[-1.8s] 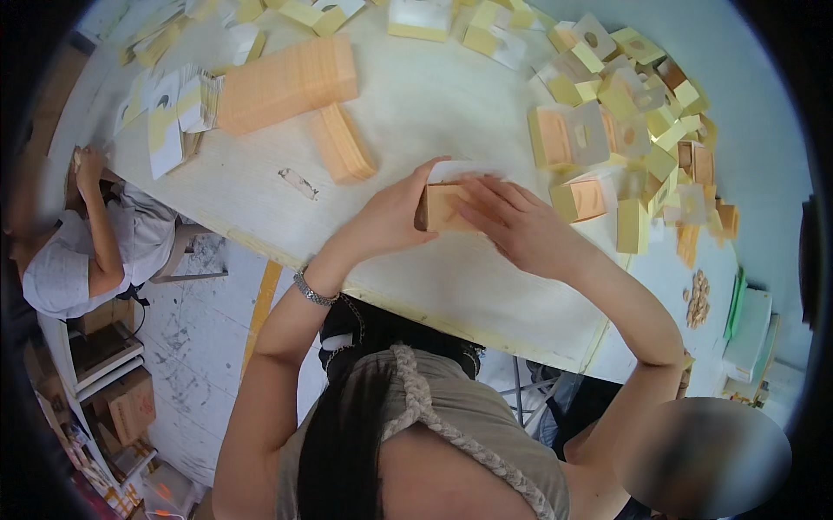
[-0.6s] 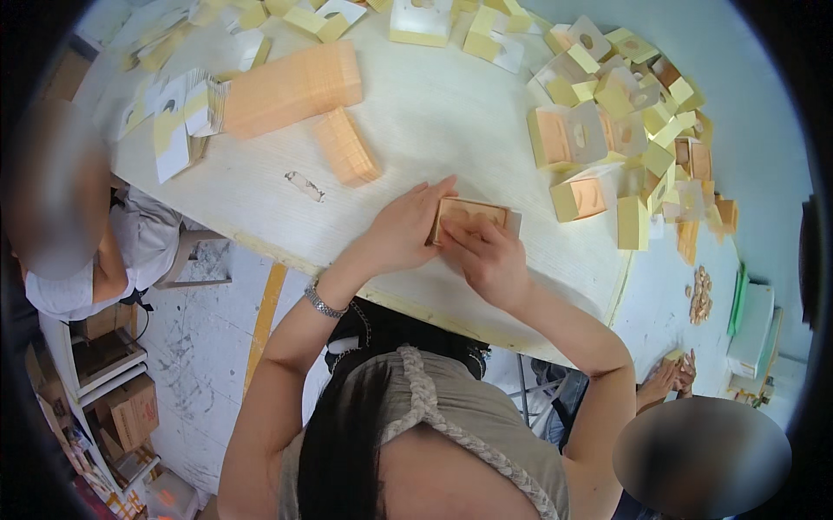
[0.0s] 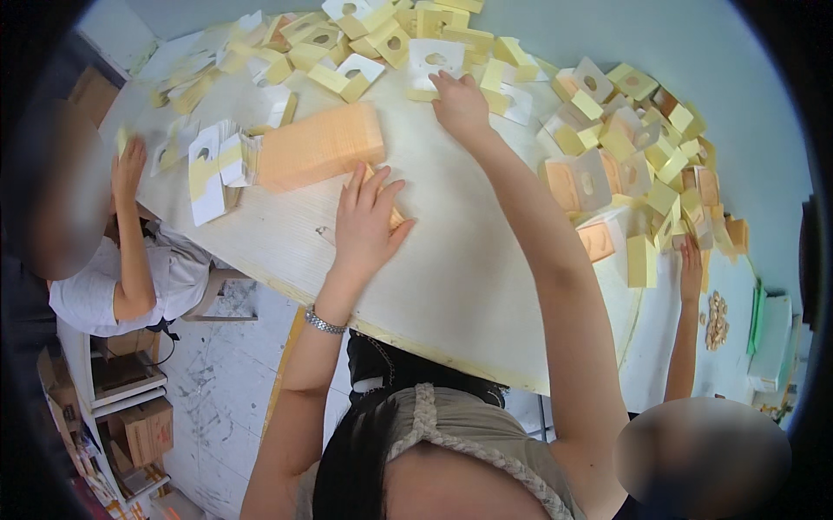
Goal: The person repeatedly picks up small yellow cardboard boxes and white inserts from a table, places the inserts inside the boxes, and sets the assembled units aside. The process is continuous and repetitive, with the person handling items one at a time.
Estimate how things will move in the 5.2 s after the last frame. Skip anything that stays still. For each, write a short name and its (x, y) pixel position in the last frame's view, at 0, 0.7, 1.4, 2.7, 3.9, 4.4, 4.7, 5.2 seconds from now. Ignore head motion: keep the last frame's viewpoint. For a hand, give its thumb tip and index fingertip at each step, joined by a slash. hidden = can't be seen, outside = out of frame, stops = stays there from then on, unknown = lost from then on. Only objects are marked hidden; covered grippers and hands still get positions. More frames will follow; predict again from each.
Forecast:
yellow cardboard box: (555, 309) (636, 357) stops
orange plastic insert tray: (557, 309) (643, 359) stops
yellow cardboard box: (435, 68) (462, 177) (474, 182) (471, 228) (473, 233) hidden hidden hidden
orange plastic insert tray: hidden hidden (463, 255) (469, 237) (469, 241) hidden hidden hidden
short stack of orange insert trays: (380, 198) (395, 215) (331, 229) (331, 229) (331, 229) (330, 222) (351, 232) (326, 234)
left hand: (407, 222)/(398, 184) (424, 249)/(404, 190) (464, 207)/(438, 153) (454, 265)/(446, 207) (450, 268)/(441, 206) (305, 230)/(282, 200) (369, 264)/(343, 198) (321, 78)/(306, 63)
right hand: (441, 101)/(438, 91) (406, 243)/(411, 243) (473, 291)/(467, 255) (508, 263)/(492, 247) (465, 265)/(453, 251) (333, 277)/(338, 258) (360, 263)/(366, 261) (456, 248)/(485, 251)

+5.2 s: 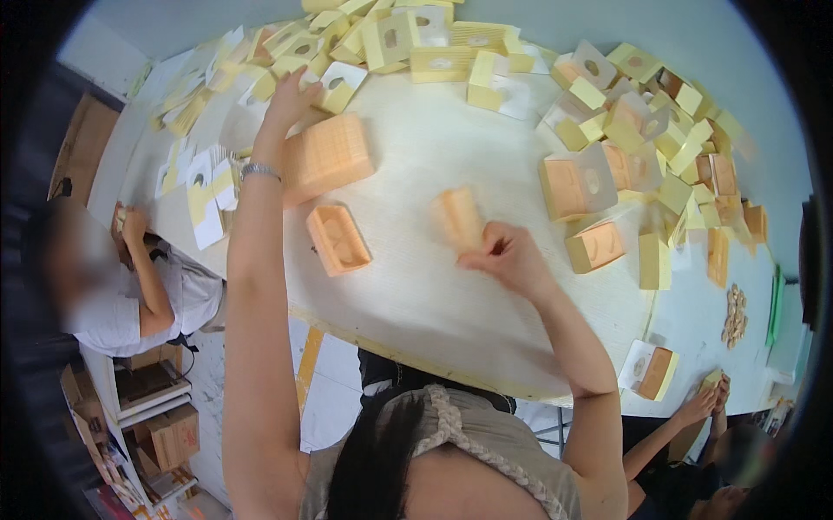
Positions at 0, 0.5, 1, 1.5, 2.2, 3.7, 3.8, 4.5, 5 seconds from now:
yellow cardboard box: (332, 87) (367, 93) (423, 316) (472, 309) (473, 298) (475, 288) (475, 287) (483, 295) (482, 297)
orange plastic insert tray: (461, 218) (525, 263) (500, 384) (471, 324) (469, 308) (472, 296) stops
left hand: (318, 84)/(303, 69) (327, 100)/(317, 90) (403, 348)/(356, 302) (439, 337)/(452, 290) (459, 333)/(443, 283) (454, 319)/(445, 269) stops
right hand: (459, 259)/(490, 261) (539, 246)/(539, 251) (498, 396)/(503, 375) (494, 348)/(475, 321) (506, 336)/(487, 309) (509, 335)/(498, 324) (509, 331)/(499, 318) (501, 293)/(501, 282) (506, 301)/(504, 294)

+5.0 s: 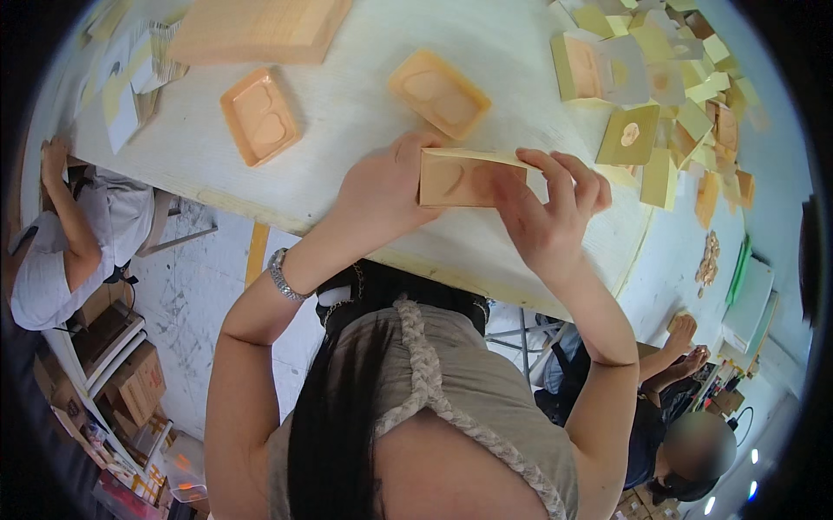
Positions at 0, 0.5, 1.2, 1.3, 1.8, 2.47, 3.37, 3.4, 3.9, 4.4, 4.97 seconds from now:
yellow cardboard box: (471, 177) (470, 172) (459, 167) (459, 166) hidden hidden hidden hidden hidden hidden hidden
orange plastic insert tray: (439, 95) (439, 95) (439, 95) (439, 95) (438, 89) (511, 165) (427, 131) (427, 133) (445, 133) stops
yellow cardboard box: hidden hidden outside outside outside (421, 96) (441, 112) (441, 114) (443, 125) (449, 118) (453, 122)
left hand: (438, 204)/(430, 145) (439, 197)/(429, 141) (438, 198)/(432, 138) (431, 200)/(426, 132) (160, 8)/(135, 12) (390, 74)/(386, 41) (417, 169)/(410, 92) (418, 171)/(412, 95) (415, 166)/(413, 105) (418, 171)/(418, 96) (415, 168)/(411, 107)
right hand: (507, 184)/(508, 174) (453, 217)/(454, 174) (462, 220)/(448, 198) (471, 215)/(455, 197) (433, 139)/(436, 110) (531, 152)/(520, 149) (453, 162)/(428, 132) (454, 162)/(428, 133) (496, 174)/(476, 154) (488, 125)/(480, 115) (503, 140)/(493, 126)

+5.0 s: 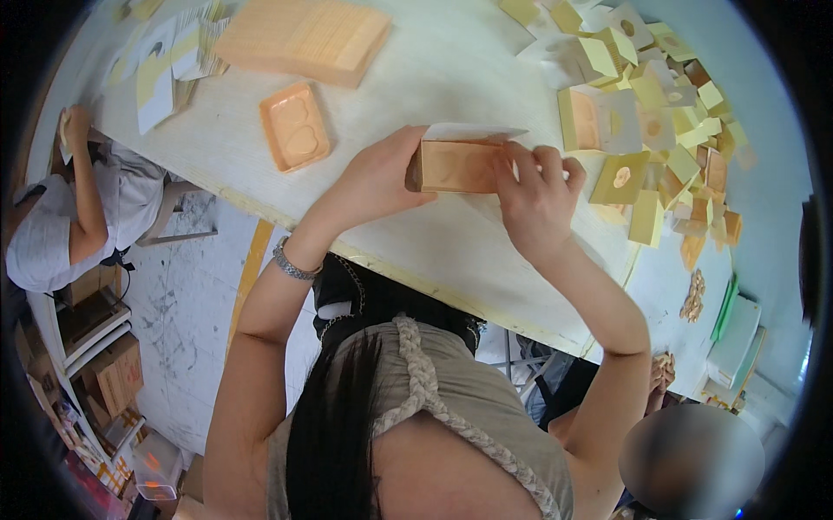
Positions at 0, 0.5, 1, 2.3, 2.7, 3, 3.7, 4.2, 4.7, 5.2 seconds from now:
short stack of orange insert trays: (294, 126) (294, 126) (294, 126) (294, 126) (292, 127) (374, 101) (402, 61) stops
yellow cardboard box: (462, 159) (455, 162) (675, 103) hidden hidden hidden hidden hidden hidden hidden
yellow cardboard box: hidden hidden hidden (469, 131) (502, 153) (441, 196) (442, 158) (442, 134) (460, 143) (465, 145)
orange plastic insert tray: hidden hidden hidden hidden hidden hidden (530, 214) (533, 87) (547, 173) (458, 161)
left hand: (426, 197)/(428, 141) (429, 190)/(429, 115) (454, 42)/outside (478, 219)/(404, 127) (487, 190)/(461, 120) (436, 217)/(445, 163) (402, 183)/(405, 130) (430, 175)/(412, 113) (440, 184)/(423, 123) (446, 194)/(434, 125)
right hand: (506, 178)/(499, 165) (441, 208)/(460, 166) (655, 146)/(666, 138) (531, 43)/(543, 32) (322, 176)/(315, 169) (377, 142)/(390, 130) (527, 193)/(528, 164) (546, 132)/(550, 98) (541, 201)/(542, 164) (486, 189)/(477, 160)

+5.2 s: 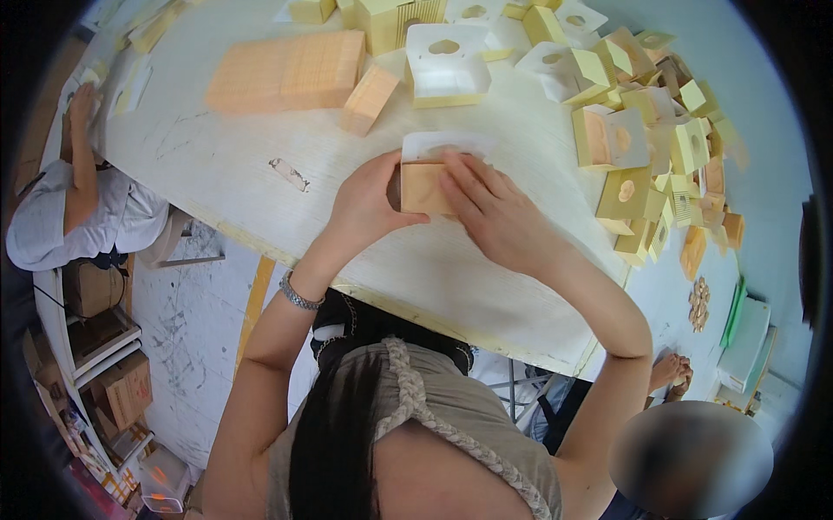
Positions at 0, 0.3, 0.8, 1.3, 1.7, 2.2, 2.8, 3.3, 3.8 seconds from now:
yellow cardboard box: (440, 172) (442, 174) (445, 178) (448, 182) (443, 187) (433, 188) (426, 181) hidden hidden
yellow cardboard box: hidden hidden hidden hidden hidden hidden hidden (598, 51) (411, 192)
left hand: (426, 220)/(410, 154) (426, 216)/(412, 153) (428, 221)/(413, 161) (430, 220)/(413, 161) (428, 223)/(410, 168) (425, 225)/(406, 174) (405, 216)/(389, 150) (406, 197)/(399, 141) (376, 202)/(357, 129)
right hand: (462, 214)/(451, 186) (477, 210)/(459, 181) (485, 219)/(474, 197) (483, 183)/(478, 176) (477, 183)/(474, 175) (439, 225)/(452, 185) (446, 218)/(434, 193) (583, 55)/(594, 64) (469, 216)/(465, 210)

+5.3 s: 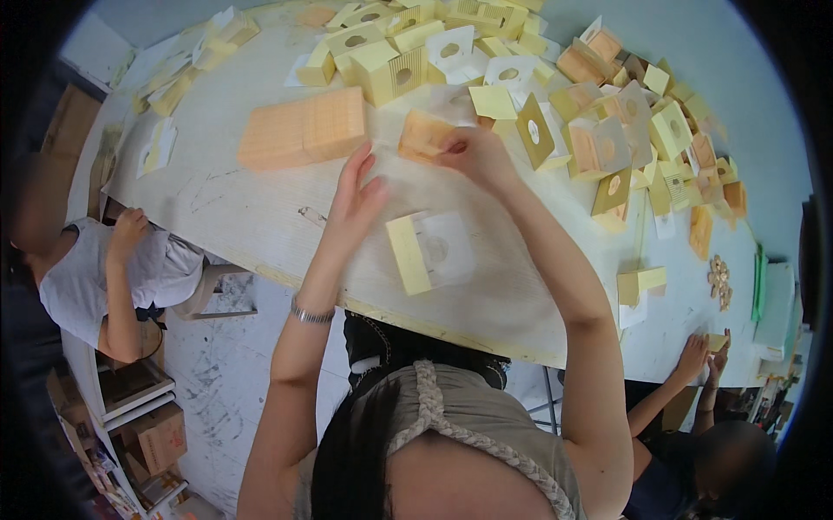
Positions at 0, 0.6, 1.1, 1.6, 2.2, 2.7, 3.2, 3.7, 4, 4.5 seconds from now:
yellow cardboard box: (429, 252) (438, 248) (441, 250) (444, 225) (450, 224) (452, 229) stops
orange plastic insert tray: hidden (515, 201) (507, 257) (506, 262) (445, 236) (444, 239) (447, 245) stops
left hand: (396, 197)/(378, 152) (409, 275)/(430, 259) (416, 273)/(403, 182) (438, 261)/(408, 191) (442, 266)/(424, 210) (441, 266)/(423, 218) (441, 272)/(423, 217) (441, 266)/(421, 210) (441, 268)/(424, 212) (441, 267)/(424, 223)
right hand: (442, 157)/(442, 152) (517, 212)/(538, 174) (539, 277)/(525, 231) (518, 281)/(502, 242) (490, 251)/(473, 232) (489, 253)/(472, 242) (485, 253)/(469, 239) (495, 264)/(476, 246) (470, 272)/(455, 252) (477, 281)/(464, 263)

